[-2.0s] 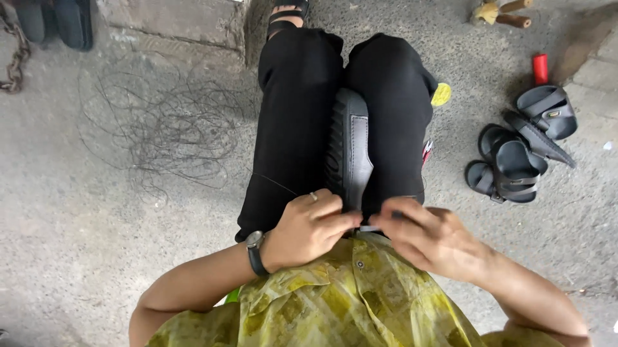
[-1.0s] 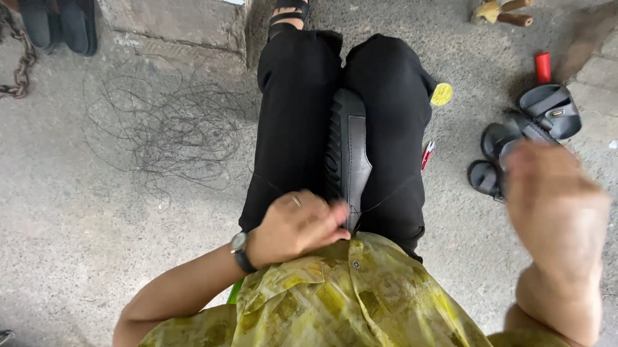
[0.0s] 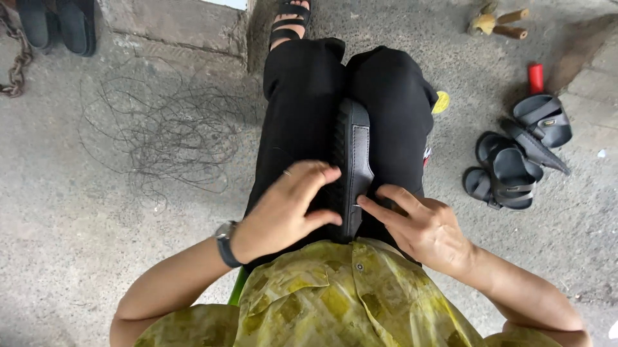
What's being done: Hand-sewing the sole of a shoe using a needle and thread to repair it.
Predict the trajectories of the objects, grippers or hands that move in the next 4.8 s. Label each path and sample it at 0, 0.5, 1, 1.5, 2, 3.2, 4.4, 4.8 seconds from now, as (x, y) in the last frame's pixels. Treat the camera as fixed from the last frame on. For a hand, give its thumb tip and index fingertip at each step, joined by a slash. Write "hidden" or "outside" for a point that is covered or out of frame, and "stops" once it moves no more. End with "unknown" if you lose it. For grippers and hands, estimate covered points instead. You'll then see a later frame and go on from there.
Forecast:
wooden-handled sewing awl: (386, 205) (378, 202) (377, 208) (392, 218) (394, 215) (403, 219) (384, 202) (381, 201)
black sewing thread: (282, 159) (285, 161) (330, 185) (282, 197) (285, 196) (400, 188) (283, 149) (328, 197)
left hand: (342, 215)/(338, 170) (352, 218)/(341, 178) (338, 213)/(339, 199) (357, 224)/(356, 222) (355, 229)/(351, 227) (344, 225)/(323, 218) (353, 217)/(345, 170) (344, 227)/(330, 225)
right hand: (392, 210)/(359, 202) (379, 213)/(353, 197) (370, 216)/(365, 201) (393, 225)/(378, 213) (394, 220)/(384, 216) (414, 219)/(399, 195) (389, 207)/(361, 194) (372, 208)/(370, 196)

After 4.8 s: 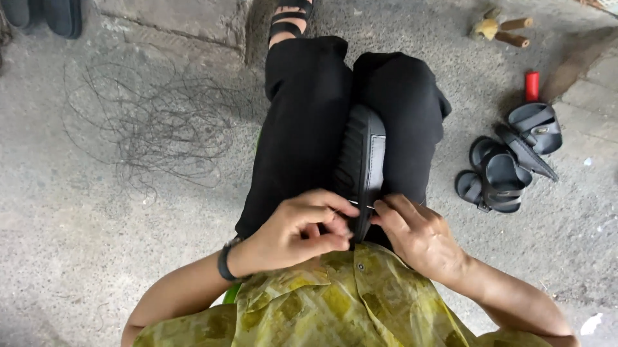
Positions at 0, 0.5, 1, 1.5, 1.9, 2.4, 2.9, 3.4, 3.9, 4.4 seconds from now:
wooden-handled sewing awl: (384, 211) (430, 221) (400, 217) (549, 189) (418, 238) (397, 206) (383, 201) (384, 206) (406, 210) (387, 206)
black sewing thread: (333, 207) (384, 215) (286, 194) (397, 205) (374, 211) (335, 171) (291, 149) (277, 181) (324, 163) (335, 180)
left hand: (349, 239)/(334, 236) (365, 221)/(371, 198) (376, 230)/(374, 224) (350, 238)/(338, 206) (347, 178)/(362, 200) (339, 184)/(340, 150) (361, 217)/(354, 171) (346, 207)/(345, 193) (323, 190)/(348, 169) (358, 215)/(360, 177)
right hand: (376, 217)/(374, 205) (431, 223)/(399, 204) (395, 222)/(389, 209) (537, 182)/(541, 173) (395, 230)/(383, 225) (402, 209)/(370, 196) (380, 205)/(363, 193) (374, 212)/(368, 197) (415, 216)/(383, 201) (389, 215)/(370, 200)

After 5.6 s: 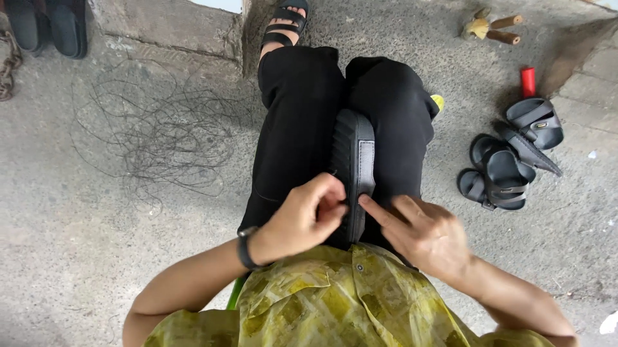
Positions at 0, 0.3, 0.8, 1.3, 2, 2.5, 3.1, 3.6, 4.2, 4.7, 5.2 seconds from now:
black slide sandal with stitched strap: (354, 176) (353, 177) (354, 178) (355, 174) (352, 175) (350, 172) (353, 171) (352, 175) (344, 176) (344, 162) (344, 171)
wooden-handled sewing awl: (391, 212) (397, 230) (553, 160) (409, 230) (389, 200) (377, 198) (427, 218) (501, 194) (509, 176) (406, 221) (386, 192)
black sewing thread: (334, 175) (281, 198) (366, 207) (360, 203) (288, 155) (324, 195) (400, 192) (395, 204) (398, 182) (335, 176) (316, 141)
left hand: (347, 218)/(345, 193) (362, 218)/(364, 217) (360, 238)/(347, 210) (327, 146)/(339, 181) (348, 219)/(344, 161) (341, 219)/(322, 222) (358, 209)/(371, 194) (365, 224)/(348, 221) (338, 221)/(325, 198) (314, 119)/(338, 148) (337, 191)/(335, 130)
right hand: (389, 216)/(365, 201) (398, 233)/(381, 217) (530, 164)/(538, 160) (381, 218)/(373, 213) (394, 205)/(364, 191) (369, 205)/(362, 190) (427, 215)/(398, 202) (474, 197)/(465, 190) (510, 171)/(502, 137) (380, 213)/(370, 207) (387, 192)/(361, 183)

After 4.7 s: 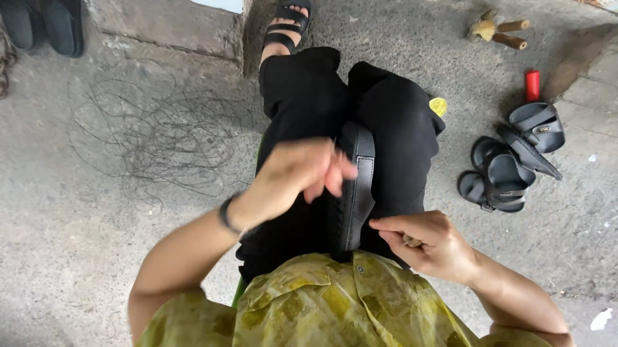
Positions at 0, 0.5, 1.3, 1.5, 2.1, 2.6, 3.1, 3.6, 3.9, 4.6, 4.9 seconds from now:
wooden-handled sewing awl: (412, 241) (393, 212) (386, 209) (378, 205) (378, 211) (401, 230) (510, 202) (403, 219) (399, 200) (386, 200) (385, 200)
black sewing thread: (343, 198) (324, 162) (279, 171) (273, 173) (269, 196) (274, 191) (380, 207) (342, 163) (332, 169) (294, 163) (270, 151)
left hand: (324, 147)/(347, 173) (345, 212)/(344, 153) (351, 222)/(350, 158) (354, 227)/(352, 158) (349, 217)/(342, 192) (362, 219)/(369, 219) (350, 227)/(333, 207) (321, 73)/(337, 129) (328, 155)/(328, 122) (340, 204)/(351, 162) (325, 198)/(334, 170)
right hand: (387, 231)/(376, 225) (394, 212)/(368, 203) (390, 215)/(365, 198) (377, 211)/(363, 195) (370, 217)/(364, 200) (404, 232)/(388, 221) (511, 227)/(512, 180) (378, 205)/(370, 205) (405, 205)/(374, 193) (380, 204)/(372, 187) (379, 204)/(374, 185)

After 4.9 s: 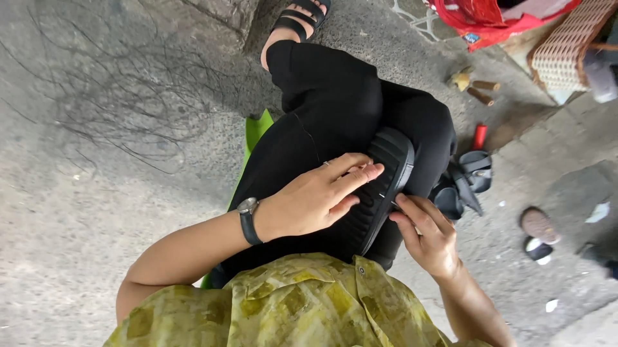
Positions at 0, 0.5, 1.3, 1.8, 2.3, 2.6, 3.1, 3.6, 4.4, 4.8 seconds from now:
black slide sandal with stitched strap: (380, 191) (382, 189) (379, 190) (382, 190) (388, 192) (397, 194) (405, 192) (405, 192) (402, 188) (395, 191)
wooden-handled sewing awl: (404, 209) (406, 209) (402, 206) (406, 218) (434, 238) (443, 236) (442, 237) (437, 205) (420, 201) (433, 211)
black sewing thread: (309, 138) (305, 143) (302, 140) (341, 194) (316, 178) (338, 189) (416, 207) (393, 168) (383, 186) (378, 162)
left hand: (353, 198)/(378, 172) (366, 217)/(377, 187) (373, 224)/(378, 184) (372, 217)/(378, 205) (389, 216)/(408, 213) (396, 232)/(393, 229) (418, 198)/(407, 214) (384, 112)/(403, 94) (392, 217)/(376, 214) (381, 208)/(385, 186)
right hand: (394, 212)/(397, 194) (396, 214)/(399, 196) (393, 211)/(390, 193) (390, 212)/(397, 196) (434, 238)/(417, 223) (449, 232)/(439, 226) (423, 228)/(416, 219) (435, 207)/(416, 193) (412, 203)/(408, 188) (429, 211)/(415, 193)

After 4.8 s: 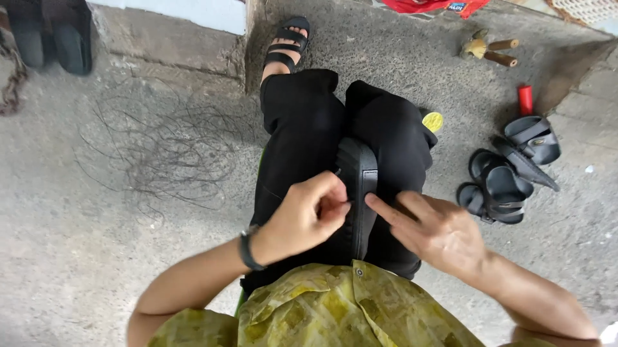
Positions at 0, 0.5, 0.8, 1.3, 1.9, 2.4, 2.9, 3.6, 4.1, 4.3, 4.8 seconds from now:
black slide sandal with stitched strap: (357, 199) (359, 200) (358, 199) (358, 199) (357, 196) (357, 199) (359, 197) (362, 197) (345, 201) (352, 206) (353, 185)
wooden-handled sewing awl: (398, 212) (398, 226) (412, 219) (423, 211) (402, 205) (398, 201) (389, 200) (417, 225) (558, 200) (397, 207) (400, 202)
black sewing thread: (338, 173) (291, 198) (290, 198) (432, 159) (333, 144) (307, 119) (336, 195) (391, 208) (394, 162) (374, 195) (333, 147)
left hand: (352, 217)/(348, 195) (370, 231)/(360, 228) (364, 230)/(358, 228) (353, 217)/(334, 198) (310, 77)/(312, 112) (353, 210)/(347, 174) (350, 224)/(334, 224) (368, 207)/(379, 205) (343, 221)/(332, 217) (355, 225)/(333, 190) (309, 62)/(320, 109)
right hand: (397, 213)/(373, 198) (406, 228)/(393, 216) (421, 222)/(400, 215) (421, 215)/(410, 179) (393, 204)/(376, 192) (405, 200)/(369, 189) (380, 203)/(374, 191) (423, 225)/(398, 210) (549, 198)/(534, 170) (377, 228)/(383, 186) (377, 190)/(366, 182)

